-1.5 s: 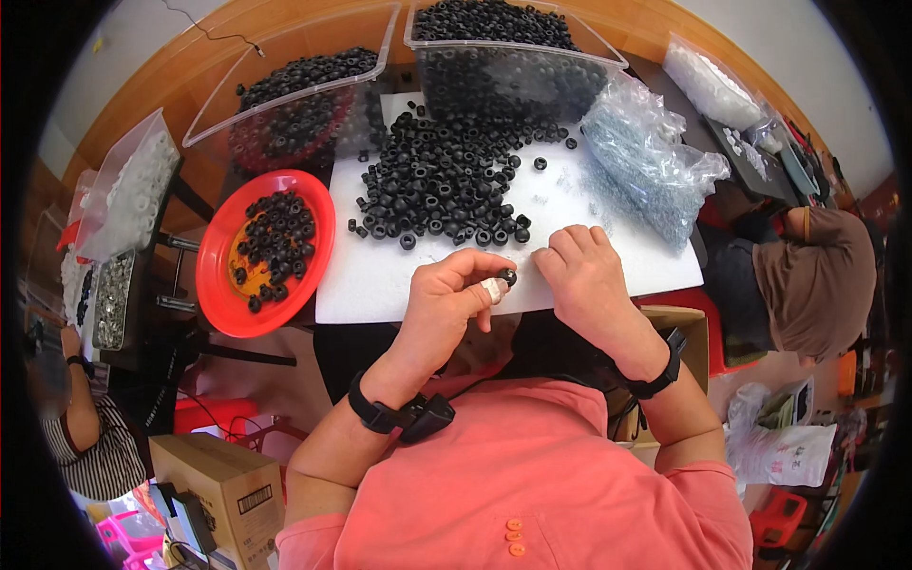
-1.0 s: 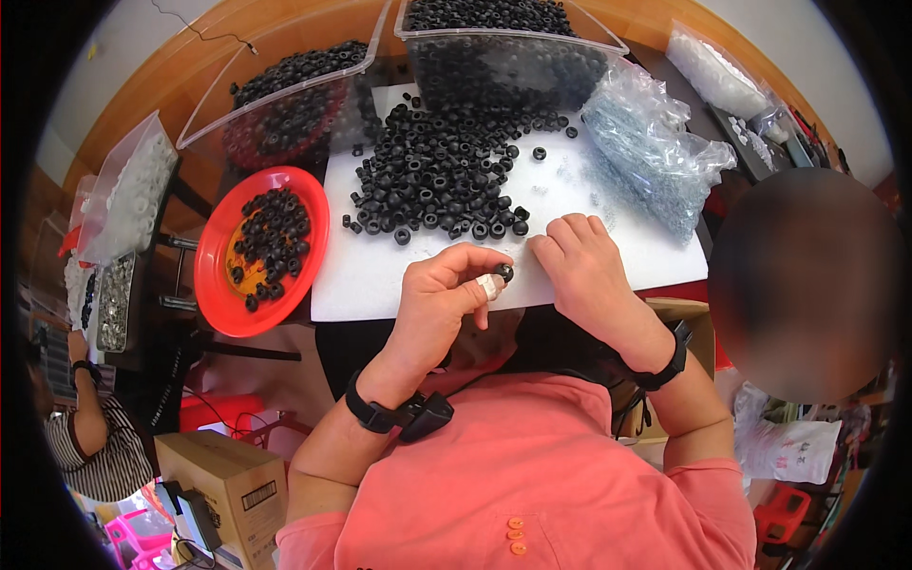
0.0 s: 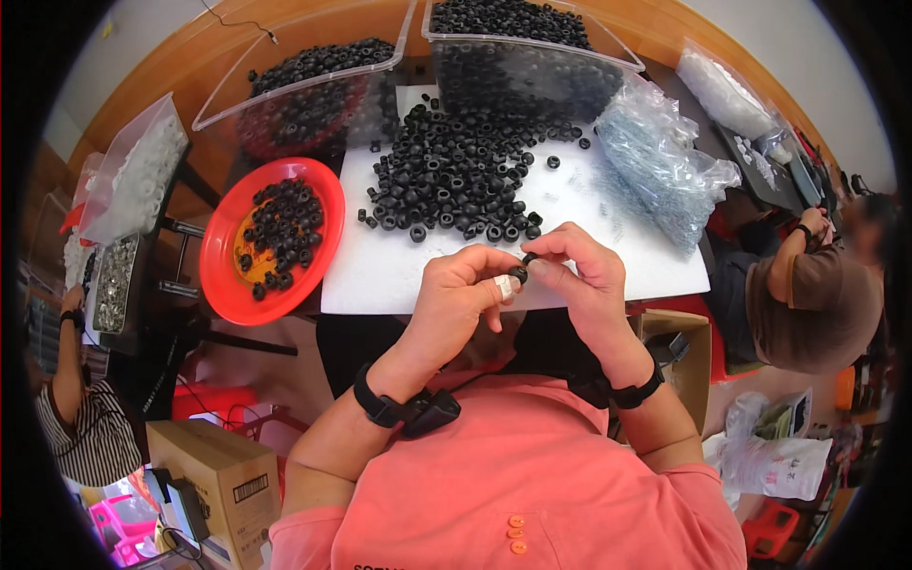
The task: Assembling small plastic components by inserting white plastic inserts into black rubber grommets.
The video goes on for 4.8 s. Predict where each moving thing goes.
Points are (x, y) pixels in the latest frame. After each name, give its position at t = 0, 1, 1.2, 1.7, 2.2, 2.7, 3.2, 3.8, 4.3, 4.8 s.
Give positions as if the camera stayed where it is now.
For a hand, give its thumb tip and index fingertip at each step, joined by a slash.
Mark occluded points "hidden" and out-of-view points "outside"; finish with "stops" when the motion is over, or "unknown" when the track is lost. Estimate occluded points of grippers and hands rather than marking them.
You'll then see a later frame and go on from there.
black rubber grommet: (519, 275) (484, 280) (487, 271) (484, 275) (509, 275) (504, 274) (514, 273) (525, 272) (537, 276) (546, 277)
small black plastic insert: (529, 259) (493, 267) (495, 264) (506, 268) (517, 271) (509, 271) (521, 270) (534, 268) (544, 274) (551, 273)
left hand: (513, 280)/(520, 268) (478, 280)/(484, 265) (480, 274)/(484, 261) (478, 273)/(483, 262) (498, 275)/(505, 265) (495, 270)/(506, 261) (508, 278)/(516, 280) (507, 286)/(533, 268) (518, 282)/(535, 270) (527, 281)/(544, 267)
right hand: (535, 266)/(529, 250) (502, 271)/(499, 264) (499, 271)/(508, 268) (486, 280)/(505, 269) (517, 283)/(533, 277) (501, 282)/(521, 277) (500, 289)/(523, 286) (534, 274)/(542, 266) (549, 279)/(550, 272) (558, 274)/(564, 275)

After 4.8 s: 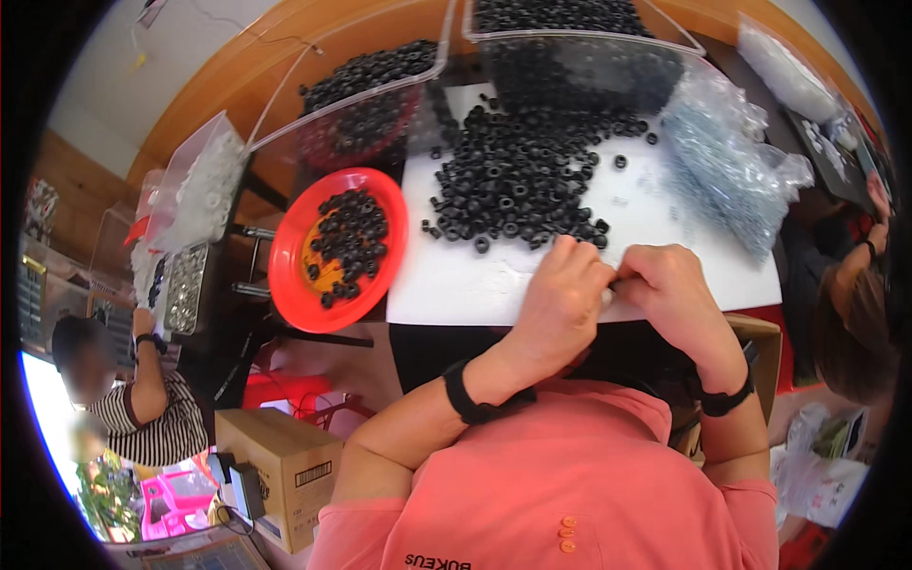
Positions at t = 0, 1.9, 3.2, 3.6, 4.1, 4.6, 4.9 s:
left hand: (593, 288)/(610, 275) outside/(230, 390) (617, 260)/(627, 249) (616, 259)/(620, 255) (617, 246)/(621, 247) (610, 236)/(616, 239) (593, 218)/(603, 223)
right hand: (625, 282)/(631, 283) (649, 218)/(641, 202) (642, 252)/(640, 244) (639, 255)/(639, 237) (641, 260)/(646, 233) (641, 262)/(643, 230) (636, 243)/(631, 231)

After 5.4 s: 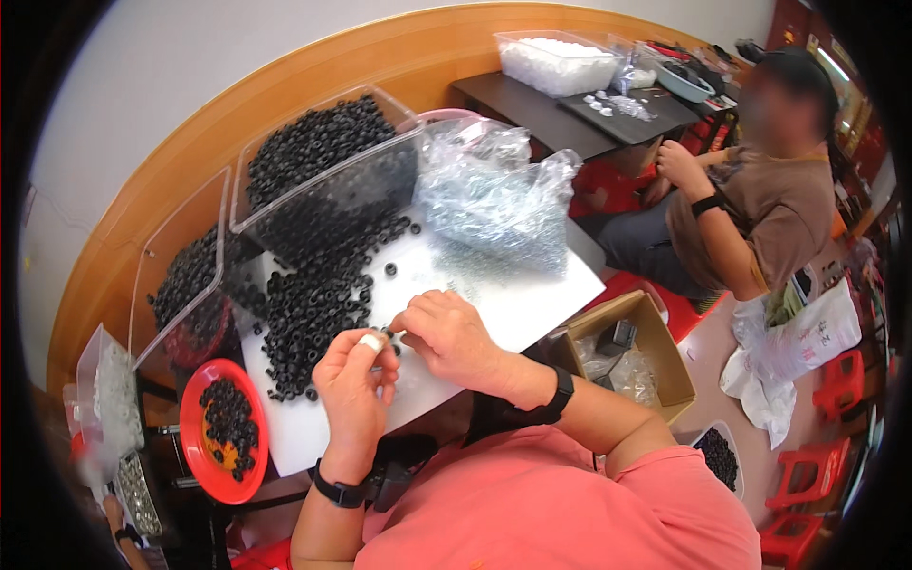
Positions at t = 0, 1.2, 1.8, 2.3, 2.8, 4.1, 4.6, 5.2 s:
black rubber grommet: (390, 269) (390, 269) (387, 271) (383, 333) (382, 402) (381, 396) (359, 400) (346, 406)
small metal spring: hidden (402, 324) (429, 302) (412, 326) (421, 313) (375, 391) (359, 396) (349, 402)
left hand: (368, 337)/(378, 339) (394, 329)/(404, 327) (381, 277)/(387, 261) (379, 275)/(385, 266) (386, 408)/(381, 395) (382, 403)/(385, 385) (357, 405)/(361, 388) (345, 415)/(348, 389)
right hand: (406, 339)/(401, 332) (413, 331)/(403, 321) (435, 303)/(431, 297) (419, 334)/(417, 328) (428, 315)/(424, 311) (396, 398)/(377, 386) (431, 338)/(429, 333) (420, 314)/(411, 308)

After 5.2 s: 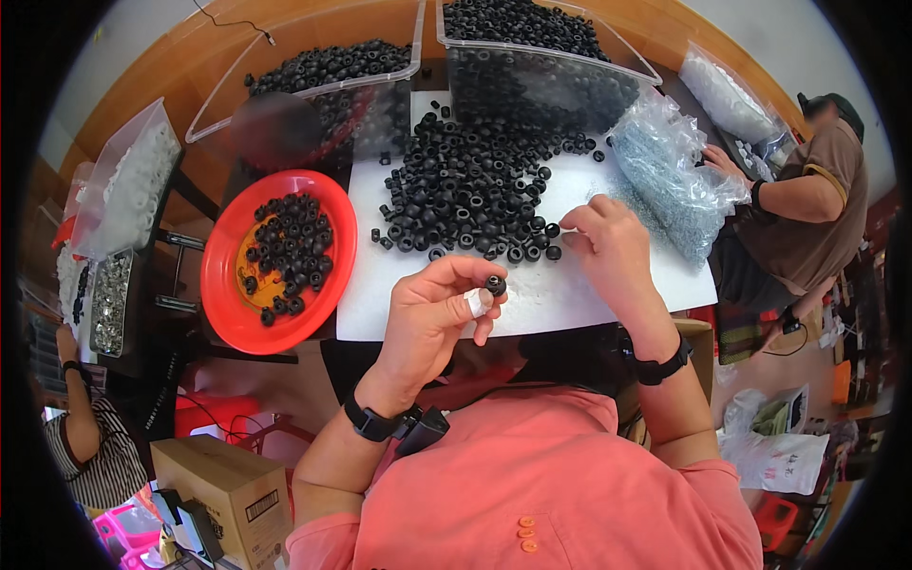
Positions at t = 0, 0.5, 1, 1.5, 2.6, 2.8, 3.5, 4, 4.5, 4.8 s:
black rubber grommet: (494, 285) (497, 290) (494, 285) (502, 288) (507, 285) (506, 283) (500, 278) (524, 274) (525, 284) (525, 285)
small metal spring: (494, 282) (498, 285) (493, 280) (502, 285) (502, 285) (501, 283) (497, 277) (518, 273) (513, 284) hidden
small black plastic insert: hidden hidden hidden (523, 245) (574, 268) (575, 267) (578, 265) (580, 264) (566, 265) (556, 267)
left hand: (485, 295)/(498, 269) (488, 297)/(500, 276) (483, 293)/(496, 270) (492, 297)/(502, 276) (494, 295)/(505, 275) (493, 294)/(503, 274) (490, 288)/(502, 268) (510, 284)/(520, 264) (507, 292)/(519, 273) (508, 293)/(518, 273)
right hand: (574, 235)/(572, 224) (547, 247)/(545, 238) (546, 237)/(536, 233) (540, 245)/(534, 240) (591, 276)/(582, 265) (589, 277)/(582, 265) (593, 272)/(590, 265) (598, 268)/(590, 258) (583, 273)/(583, 266) (587, 272)/(586, 263)

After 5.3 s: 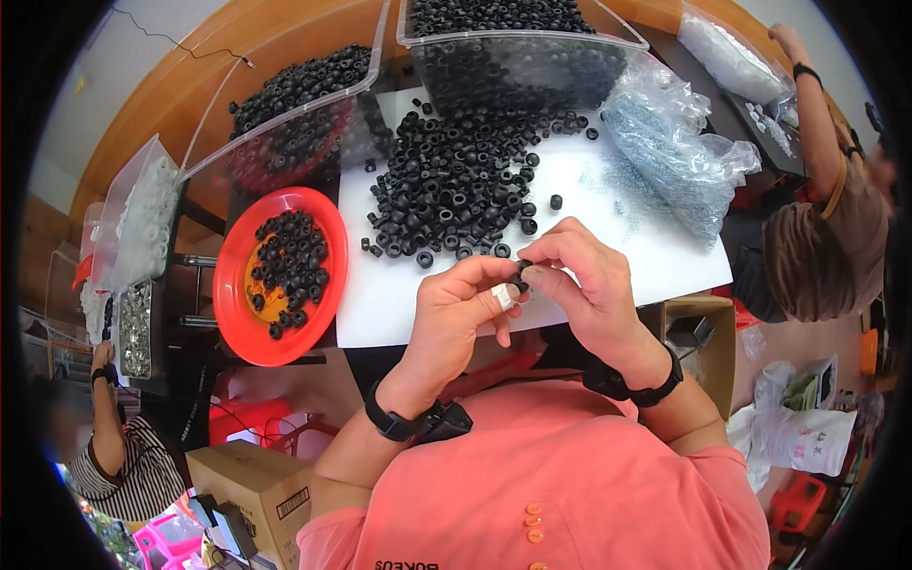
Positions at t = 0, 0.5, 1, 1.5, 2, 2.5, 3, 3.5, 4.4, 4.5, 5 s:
black rubber grommet: (519, 282) (513, 282) (515, 283) (517, 288) (516, 290) (520, 293) (493, 330) (488, 319) (480, 301) (478, 301) (445, 293)
small black plastic insert: (524, 265) (520, 270) (521, 273) (523, 277) (521, 281) (526, 287) hidden hidden (487, 297) (483, 298) hidden
left hand: (508, 287)/(518, 269) (506, 281)/(514, 267) (514, 288)/(518, 275) (511, 291)/(514, 276) (509, 288)/(516, 277) (506, 294)/(518, 286) (483, 323)/(494, 319) (442, 331)/(447, 318) (464, 314)/(477, 297) (465, 311)/(477, 294) (473, 311)/(475, 291)
right hand: (534, 271)/(534, 257) (530, 277)/(530, 267) (540, 279)/(536, 269) (538, 293)/(534, 276) (539, 292)/(533, 278) (520, 301)/(534, 291) (486, 330)/(512, 335) (463, 328)/(473, 316) (486, 305)/(497, 299) (492, 297)/(502, 296) (493, 295)/(502, 294)

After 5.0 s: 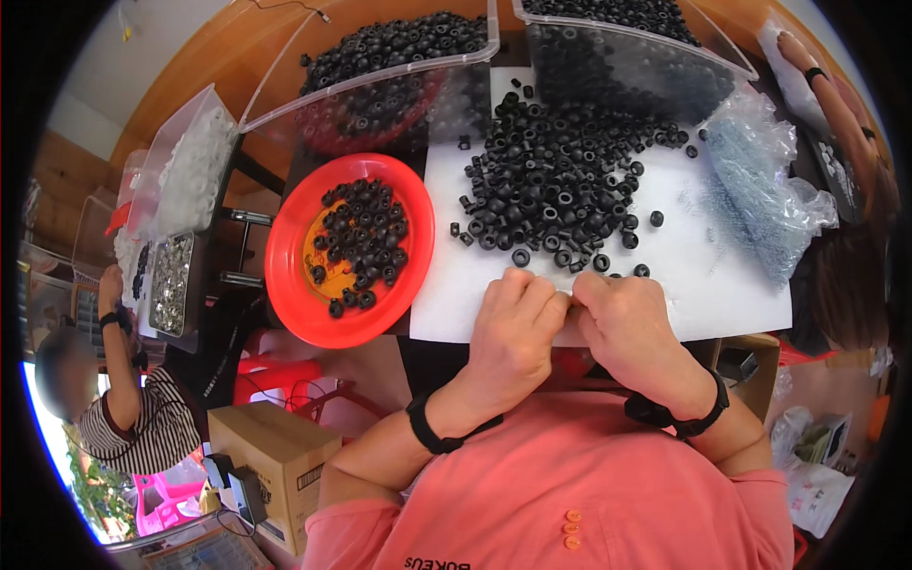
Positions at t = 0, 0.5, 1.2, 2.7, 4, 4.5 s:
black rubber grommet: (534, 296) (500, 282) hidden hidden hidden hidden
black rubber grommet: (657, 218) (657, 218) (657, 218) (623, 309) (612, 310) (621, 320)
left hand: (555, 317)/(564, 298) (481, 297)/(484, 282) (611, 320)/(629, 309) (615, 313)/(632, 299) (604, 320)/(624, 298) (615, 323)/(623, 312)
right hand: (579, 304)/(588, 305) (614, 316)/(619, 314) (709, 269)/(709, 263) (688, 290)/(690, 288) (649, 319)/(648, 310) (643, 322)/(641, 313)

